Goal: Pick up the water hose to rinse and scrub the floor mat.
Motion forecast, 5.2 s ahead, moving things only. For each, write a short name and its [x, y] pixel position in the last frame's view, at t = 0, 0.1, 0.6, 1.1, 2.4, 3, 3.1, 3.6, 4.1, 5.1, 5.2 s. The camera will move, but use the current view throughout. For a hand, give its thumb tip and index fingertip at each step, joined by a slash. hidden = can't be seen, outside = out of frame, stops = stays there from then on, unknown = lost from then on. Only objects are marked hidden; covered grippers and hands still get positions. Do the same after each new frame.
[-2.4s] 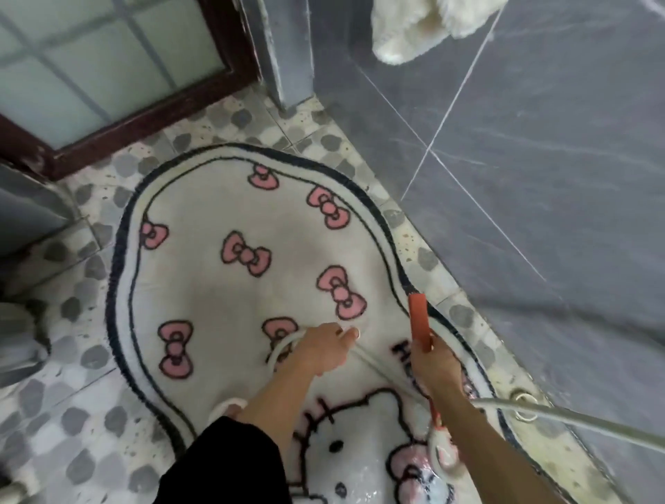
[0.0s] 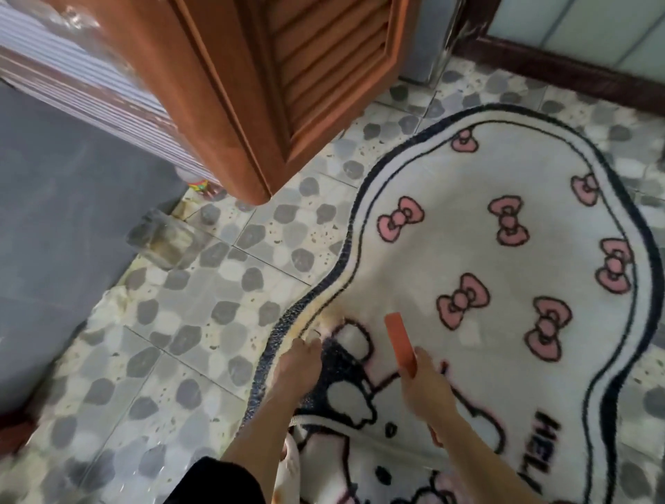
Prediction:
orange scrub brush: [405, 353] [394, 323] [362, 270] [370, 262] [380, 283] [397, 289] [396, 290] [314, 340] [343, 327] [360, 320] [308, 344]
white corrugated water hose: [359, 436] [356, 433] [330, 422] [323, 422] [324, 423] [341, 436] [342, 436] [330, 428] [324, 429] stops
left hand: [314, 339]/[306, 351] [318, 324]/[309, 335] [306, 315]/[295, 304] [309, 316]/[297, 304] [305, 321]/[298, 316] [287, 353]/[276, 360] [293, 348]/[284, 345] [295, 351]/[294, 339] [288, 354]/[282, 341] stops
right hand: [405, 364]/[415, 348] [395, 332]/[405, 317] [367, 283]/[372, 271] [376, 269]/[380, 255] [384, 302]/[390, 283] [397, 314]/[399, 314] [396, 310]/[400, 308] [325, 365]/[332, 331] [352, 346]/[358, 318] [359, 344]/[371, 321] [315, 367]/[321, 336]

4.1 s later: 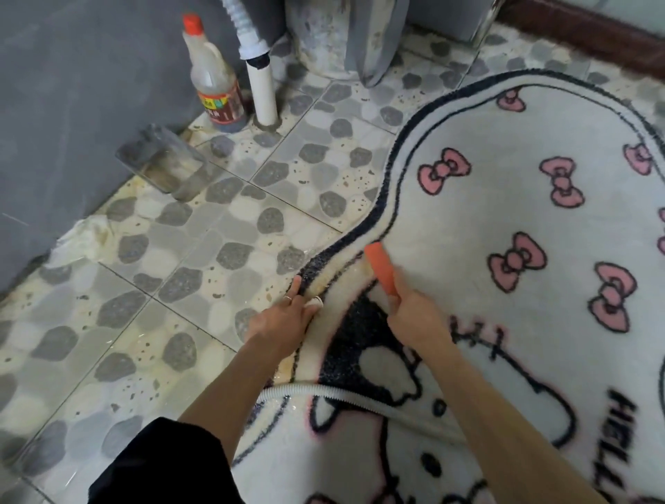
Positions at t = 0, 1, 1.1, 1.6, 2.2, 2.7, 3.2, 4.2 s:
orange scrub brush: [386, 276] [407, 270] [342, 293] [349, 279] [369, 237] [351, 255] [335, 285] [386, 267]
white corrugated water hose: [359, 402] [350, 399] [352, 400] [347, 398] [348, 397] [347, 396] [343, 394] [356, 402]
left hand: [317, 303]/[303, 294] [313, 303]/[306, 295] [310, 305]/[307, 291] [314, 302]/[299, 307] [313, 299]/[303, 303] [313, 301]/[304, 303] [304, 301]/[296, 299] [317, 299]/[303, 300]
right hand: [397, 299]/[404, 267] [406, 297]/[419, 272] [351, 321]/[359, 285] [365, 298]/[364, 266] [374, 264]/[385, 231] [359, 283]/[366, 247] [352, 307]/[351, 275] [401, 290]/[408, 255]

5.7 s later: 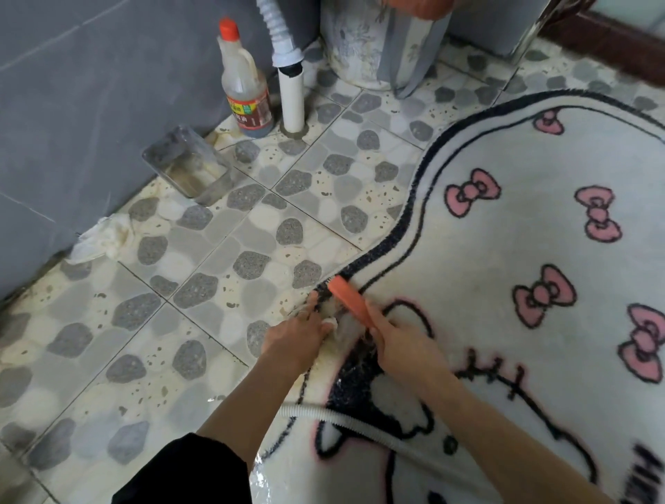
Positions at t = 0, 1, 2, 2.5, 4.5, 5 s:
orange scrub brush: [355, 306] [382, 272] [367, 285] [321, 348] [327, 332] [328, 319]
white corrugated water hose: [359, 427] [364, 429] [362, 446] [364, 444] [347, 450] [336, 451]
left hand: [331, 321]/[319, 313] [320, 329]/[323, 318] [268, 419]/[257, 432] [266, 433]/[262, 434] [291, 399]/[281, 401] unknown
right hand: [376, 331]/[370, 294] [398, 294]/[400, 262] [369, 315]/[378, 294] [340, 374]/[329, 331] [341, 349]/[340, 312] [336, 346]/[342, 312]

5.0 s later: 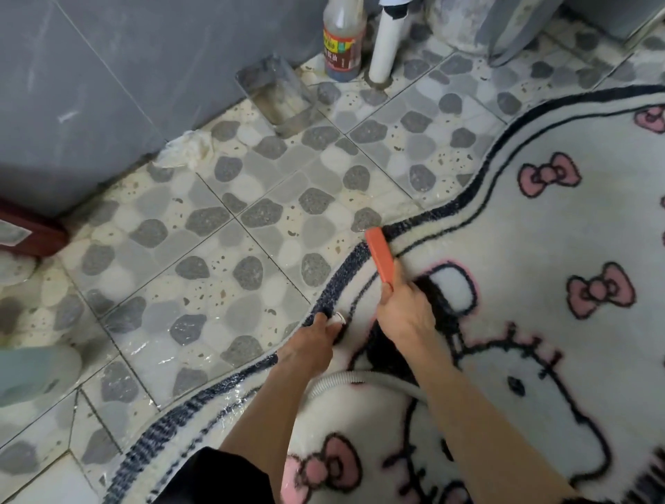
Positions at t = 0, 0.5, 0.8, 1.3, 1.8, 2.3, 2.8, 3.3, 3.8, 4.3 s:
orange scrub brush: [383, 263] [371, 288] [392, 249] [359, 298] [373, 272] [361, 286] [335, 325] [328, 331] [361, 296] [376, 289]
white corrugated water hose: [368, 380] [358, 379] [372, 378] [350, 379] [364, 379] [359, 378] [309, 397] [297, 404] [338, 382] [342, 379]
right hand: [387, 288]/[398, 260] [373, 314]/[384, 278] [395, 276]/[408, 245] [368, 326]/[375, 289] [378, 297]/[391, 269] [370, 311]/[375, 281] [344, 347]/[347, 315] [340, 348]/[338, 312] [372, 317]/[371, 286] [384, 312]/[389, 284]

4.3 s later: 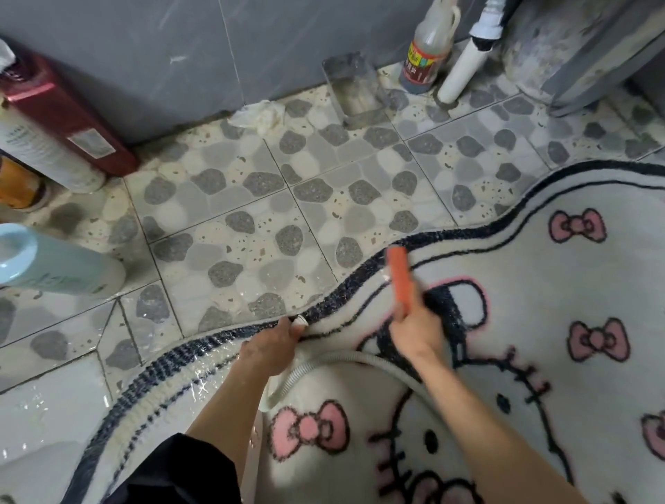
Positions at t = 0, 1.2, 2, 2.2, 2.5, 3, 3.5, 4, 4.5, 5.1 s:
orange scrub brush: [402, 283] [340, 323] [608, 462] outside hidden hidden hidden hidden hidden outside
white corrugated water hose: [348, 356] [308, 367] outside hidden hidden hidden hidden hidden hidden outside
left hand: [289, 339]/[290, 329] [296, 330]/[296, 336] outside/[592, 381] outside unknown
right hand: [405, 304]/[414, 282] [338, 344]/[346, 320] [608, 486]/[577, 481] outside unknown

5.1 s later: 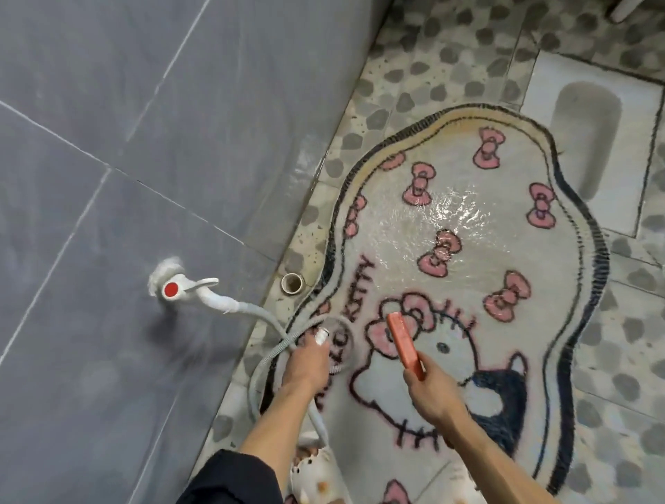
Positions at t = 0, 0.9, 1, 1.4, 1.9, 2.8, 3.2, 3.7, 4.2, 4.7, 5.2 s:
orange scrub brush: [407, 350] [351, 315] [347, 316] [327, 313] [321, 293] [311, 333] [329, 285] [332, 300] [338, 334] [335, 319] [324, 289]
white corrugated water hose: [268, 358] [269, 360] [262, 355] [269, 363] [256, 383] [264, 386] [273, 374] [275, 370] stops
left hand: [323, 343]/[312, 345] [310, 368]/[302, 371] [306, 359]/[297, 363] [306, 351]/[294, 353] [292, 374]/[284, 378] [298, 370]/[290, 372] [316, 346]/[307, 352] [317, 344]/[306, 348] [313, 348]/[305, 346] [315, 346]/[305, 339] [317, 343]/[303, 340]
right hand: [407, 368]/[406, 357] [354, 326]/[356, 310] [350, 329]/[354, 315] [334, 318]/[334, 302] [331, 303]/[334, 292] [324, 344]/[320, 327] [339, 293]/[341, 281] [341, 313]/[341, 300] [347, 347]/[347, 333] [343, 327]/[343, 313] [333, 299]/[337, 291]

